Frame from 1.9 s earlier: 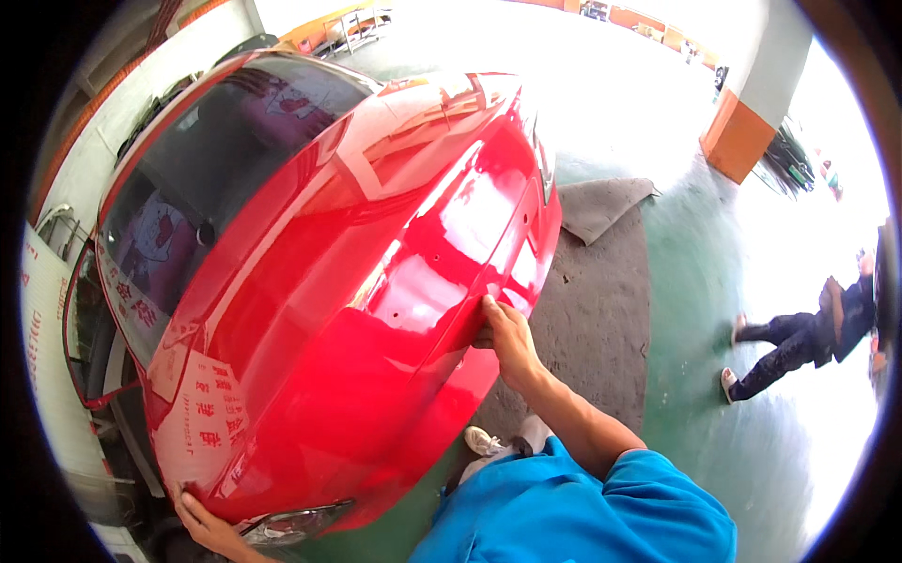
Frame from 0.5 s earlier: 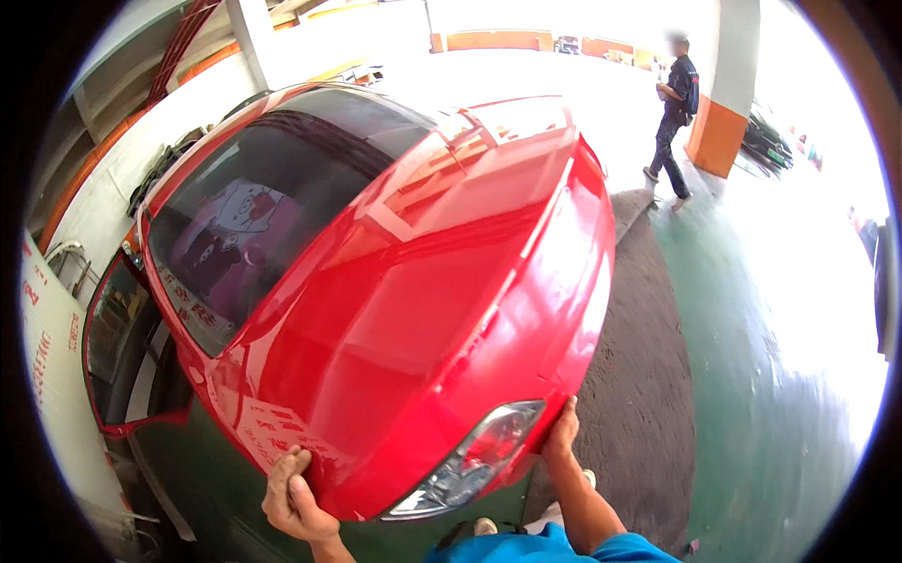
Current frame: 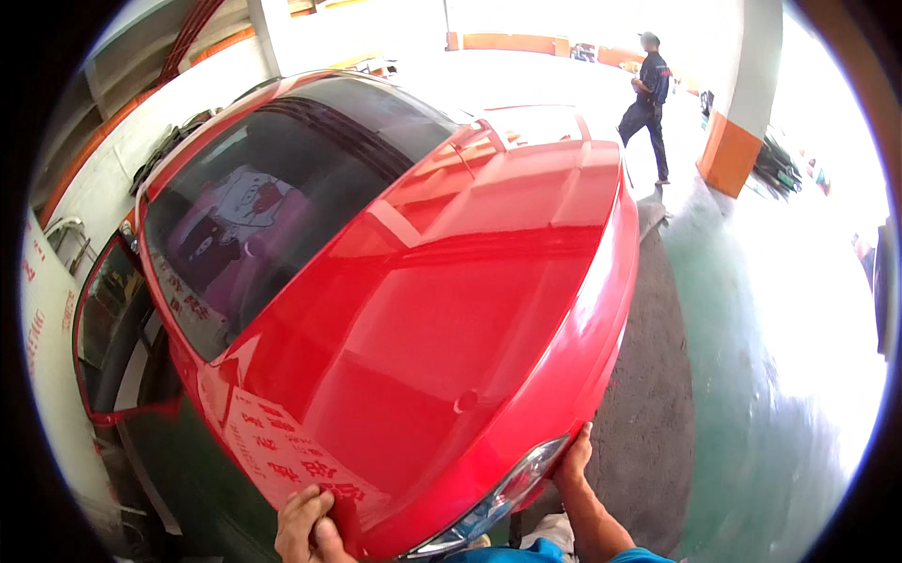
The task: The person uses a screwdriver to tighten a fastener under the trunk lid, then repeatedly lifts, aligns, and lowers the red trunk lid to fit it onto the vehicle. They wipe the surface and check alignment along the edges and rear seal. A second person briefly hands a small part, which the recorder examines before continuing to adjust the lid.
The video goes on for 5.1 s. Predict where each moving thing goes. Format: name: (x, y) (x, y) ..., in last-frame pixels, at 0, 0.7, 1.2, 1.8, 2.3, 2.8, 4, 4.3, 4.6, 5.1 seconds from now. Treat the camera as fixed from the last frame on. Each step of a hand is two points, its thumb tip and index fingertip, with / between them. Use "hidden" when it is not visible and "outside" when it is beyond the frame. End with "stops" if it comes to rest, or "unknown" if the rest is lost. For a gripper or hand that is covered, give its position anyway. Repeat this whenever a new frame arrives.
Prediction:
red trunk lid: (451, 324) (459, 318) (497, 304) (598, 253) (575, 220) (529, 209) (581, 228) (588, 309) (564, 339) (535, 356)
left hand: (320, 522)/(314, 498) (315, 518)/(310, 494) (321, 497)/(300, 471) (569, 266)/(520, 238) (538, 264)/(495, 254) (507, 280)/(463, 288) (587, 213)/(572, 194) (600, 352)/(598, 333) (552, 396)/(567, 384) (534, 414)/(545, 394)
right hand: (591, 425)/(568, 421) (588, 426)/(566, 420) (570, 431)/(550, 435) (602, 428)/(592, 438) (639, 284)/(626, 294) (642, 265)/(634, 275) (602, 270)/(593, 281) (601, 268)/(593, 276) (597, 260)/(589, 256) (591, 262)/(585, 251)

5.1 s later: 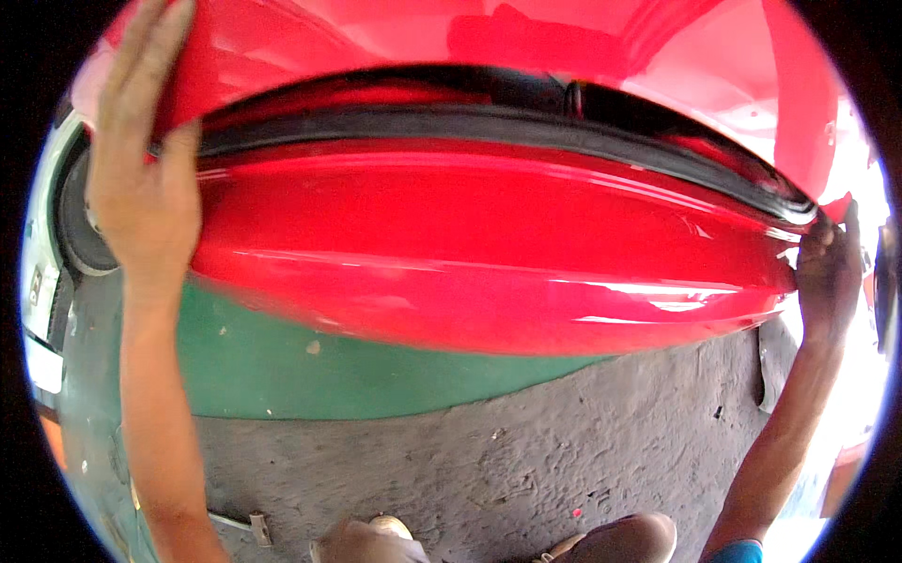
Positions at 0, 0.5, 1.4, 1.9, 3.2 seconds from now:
red trunk lid: (465, 31) (490, 31) (545, 32) (568, 28) (612, 59)
left hand: (167, 102)/(182, 0) (161, 112)/(165, 28) (158, 120)/(169, 27) (160, 116)/(175, 27) unknown

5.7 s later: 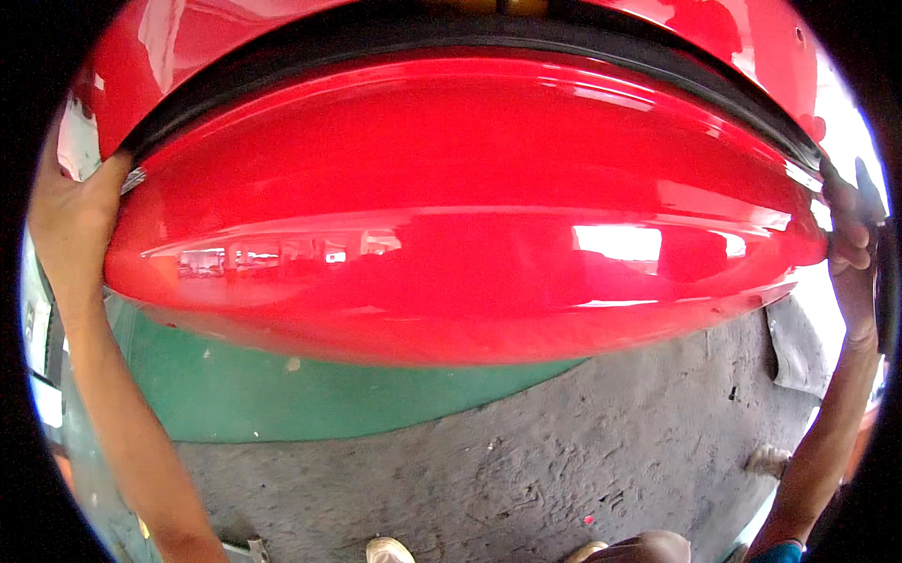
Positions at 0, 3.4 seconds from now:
red trunk lid: (211, 31) outside

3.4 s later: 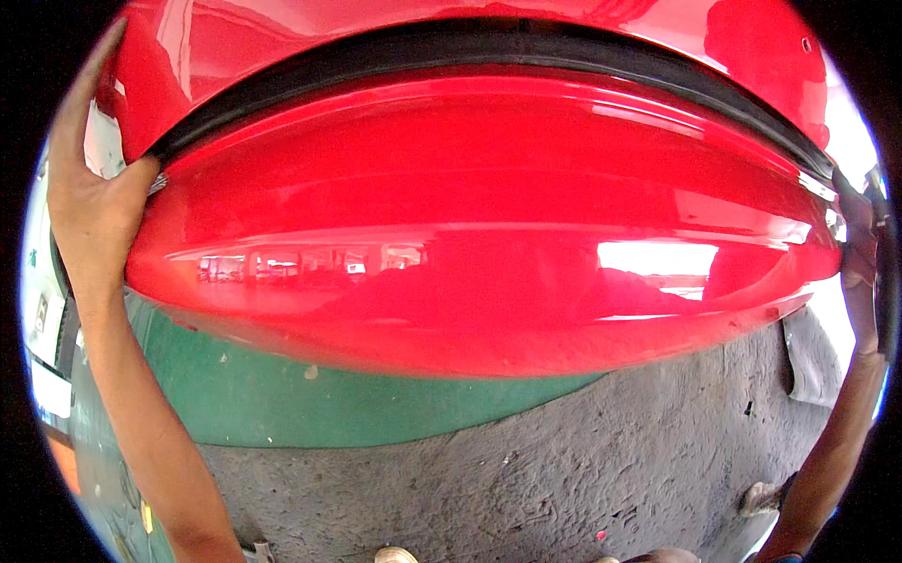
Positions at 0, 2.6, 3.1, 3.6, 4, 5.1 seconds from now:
red trunk lid: (451, 11) outside hidden hidden hidden hidden

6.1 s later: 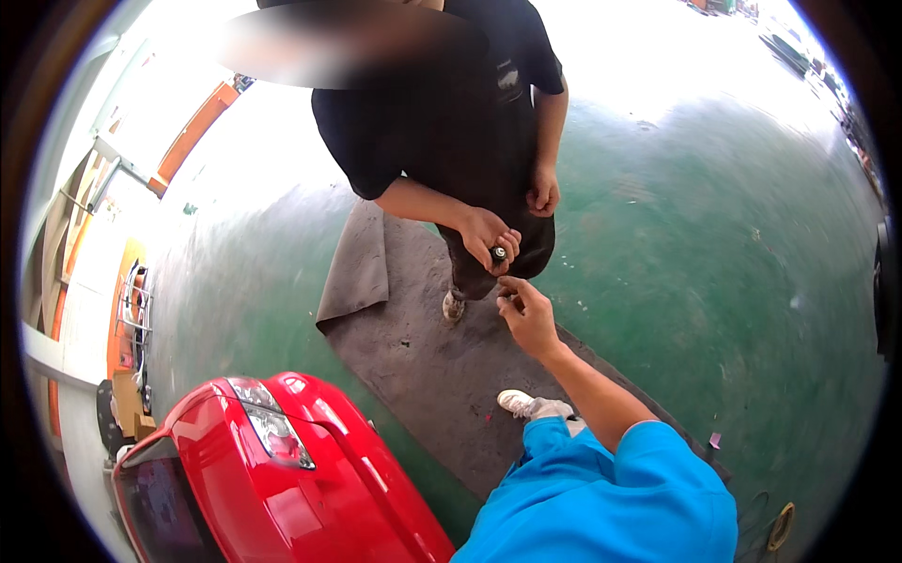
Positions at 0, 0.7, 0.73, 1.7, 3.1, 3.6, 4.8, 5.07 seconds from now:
small black cylindrical part with metal tip: (499, 255) (499, 255) (499, 255) hidden hidden hidden (316, 318) (267, 371)
right hand: (502, 301)/(503, 281) (527, 281)/(529, 272) (529, 281)/(530, 272) (605, 400)/(606, 402) (555, 379)/(557, 369) (467, 344)/(466, 331) (368, 322)/(370, 311) (356, 368)/(354, 366)

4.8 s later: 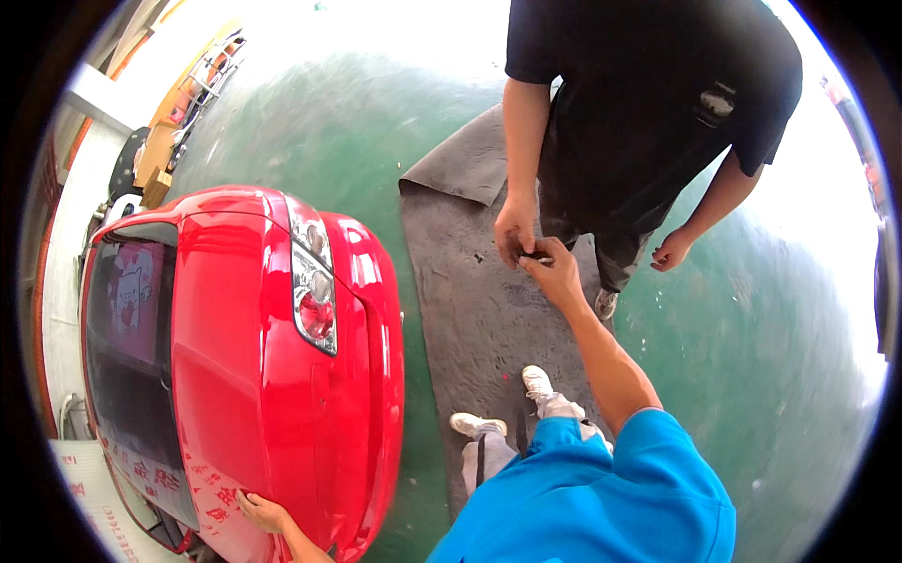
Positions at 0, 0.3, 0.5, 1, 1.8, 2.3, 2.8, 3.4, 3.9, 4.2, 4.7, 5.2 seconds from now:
red trunk lid: (247, 387) (247, 387) (247, 387) (247, 387) (247, 387) (247, 387) (247, 387) (247, 387) (247, 387) (247, 387) (247, 387) (239, 303)
small black cylindrical part with metal tip: (536, 256) (503, 332) (423, 423) (367, 470) (387, 473) (406, 443) (572, 254) (636, 195) (605, 160) (649, 169) hidden hidden
left hand: (248, 495)/(237, 492) (249, 497)/(239, 496) (275, 463)/(258, 456) (395, 462)/(373, 456) (402, 469)/(388, 447) (416, 458)/(411, 434) (450, 466)/(448, 461) (456, 504)/(461, 502) (385, 493)/(389, 489) (352, 487)/(353, 482) (270, 367)/(250, 351) (280, 289)/(246, 271)
right hand: (526, 259)/(532, 247) (517, 328)/(509, 320) (456, 409)/(446, 393) (407, 457)/(392, 446) (421, 468)/(412, 446) (445, 427)/(435, 411) (591, 243)/(582, 250) (648, 180)/(640, 178) (618, 166)/(614, 158) (544, 263)/(542, 265) (387, 323)/(391, 320) (343, 296)/(346, 293)

